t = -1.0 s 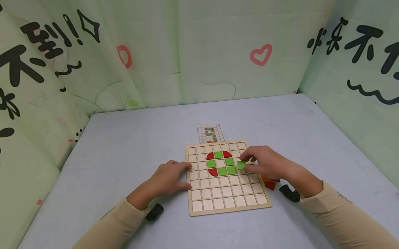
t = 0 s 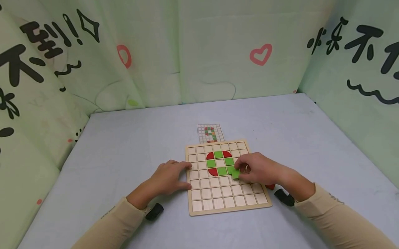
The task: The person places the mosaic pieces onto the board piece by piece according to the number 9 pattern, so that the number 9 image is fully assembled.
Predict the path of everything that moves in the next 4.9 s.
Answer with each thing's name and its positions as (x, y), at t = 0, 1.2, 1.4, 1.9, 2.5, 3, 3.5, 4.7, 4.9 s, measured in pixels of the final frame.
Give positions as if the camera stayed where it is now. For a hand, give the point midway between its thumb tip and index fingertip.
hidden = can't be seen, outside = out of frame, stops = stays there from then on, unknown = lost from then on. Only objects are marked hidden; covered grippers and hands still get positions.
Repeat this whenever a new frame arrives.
wooden grid board: (226, 176) (226, 176) (226, 176) (226, 176) (226, 176) (226, 176) (224, 171) (224, 168) (224, 168)
right hand: (241, 173) (241, 177) (240, 177) (240, 178) (240, 177) (247, 166) (260, 161) (266, 164) (266, 165)

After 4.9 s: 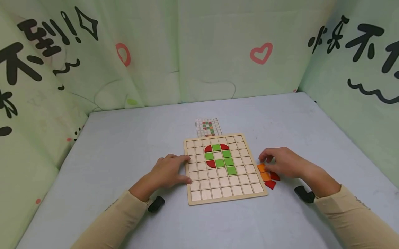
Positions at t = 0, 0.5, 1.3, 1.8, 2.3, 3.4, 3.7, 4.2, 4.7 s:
orange square tile: (262, 168) (260, 164) (260, 164) (260, 163) (258, 162) (248, 164) (243, 166) (238, 172) (236, 176)
right hand: (266, 164) (265, 163) (263, 163) (264, 161) (262, 160) (251, 163) (247, 165) (241, 171) (240, 174)

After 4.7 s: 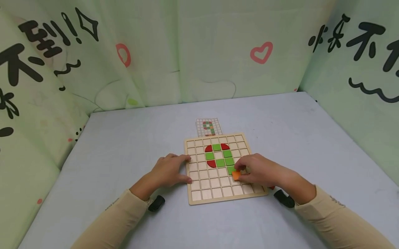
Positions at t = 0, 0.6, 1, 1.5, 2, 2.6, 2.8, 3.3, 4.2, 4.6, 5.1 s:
right hand: (240, 174) (240, 176) (241, 177) (241, 178) (240, 178) (239, 179) (238, 179) (241, 175) (265, 164) (270, 169) (273, 171)

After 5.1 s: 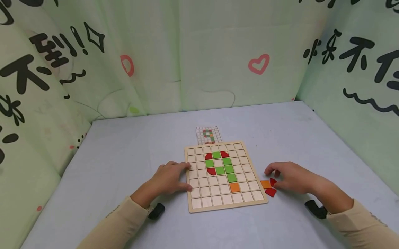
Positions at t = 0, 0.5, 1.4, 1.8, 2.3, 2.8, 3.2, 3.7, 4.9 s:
red quarter-circle tile: (273, 182) (271, 179) (270, 177) (269, 176) (270, 174) (264, 171) (257, 172) (247, 175) (238, 186)
right hand: (272, 179) (271, 179) (272, 177) (272, 177) (271, 175) (265, 172) (259, 172) (250, 176) (241, 186)

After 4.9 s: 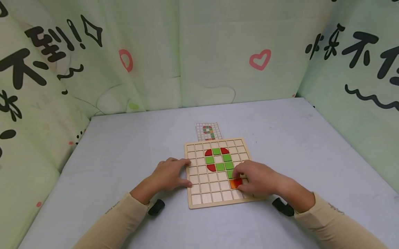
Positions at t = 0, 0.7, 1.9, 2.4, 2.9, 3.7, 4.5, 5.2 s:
red quarter-circle tile: (238, 183) (236, 187) (237, 190) (236, 192) stops
right hand: (241, 182) (240, 185) (240, 188) (240, 189) (240, 190) (240, 191) (241, 186) (255, 173)

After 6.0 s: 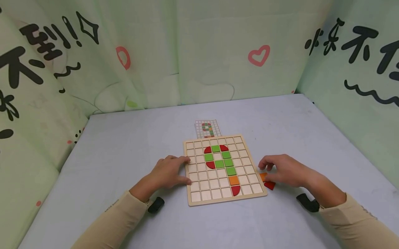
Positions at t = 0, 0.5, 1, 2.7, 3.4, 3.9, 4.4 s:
orange square tile: (264, 177) (264, 176) (264, 175) (247, 169) (233, 174) (226, 179) (225, 183)
right hand: (265, 173) (263, 174) (264, 174) (248, 169) (235, 172) (229, 177) (227, 181)

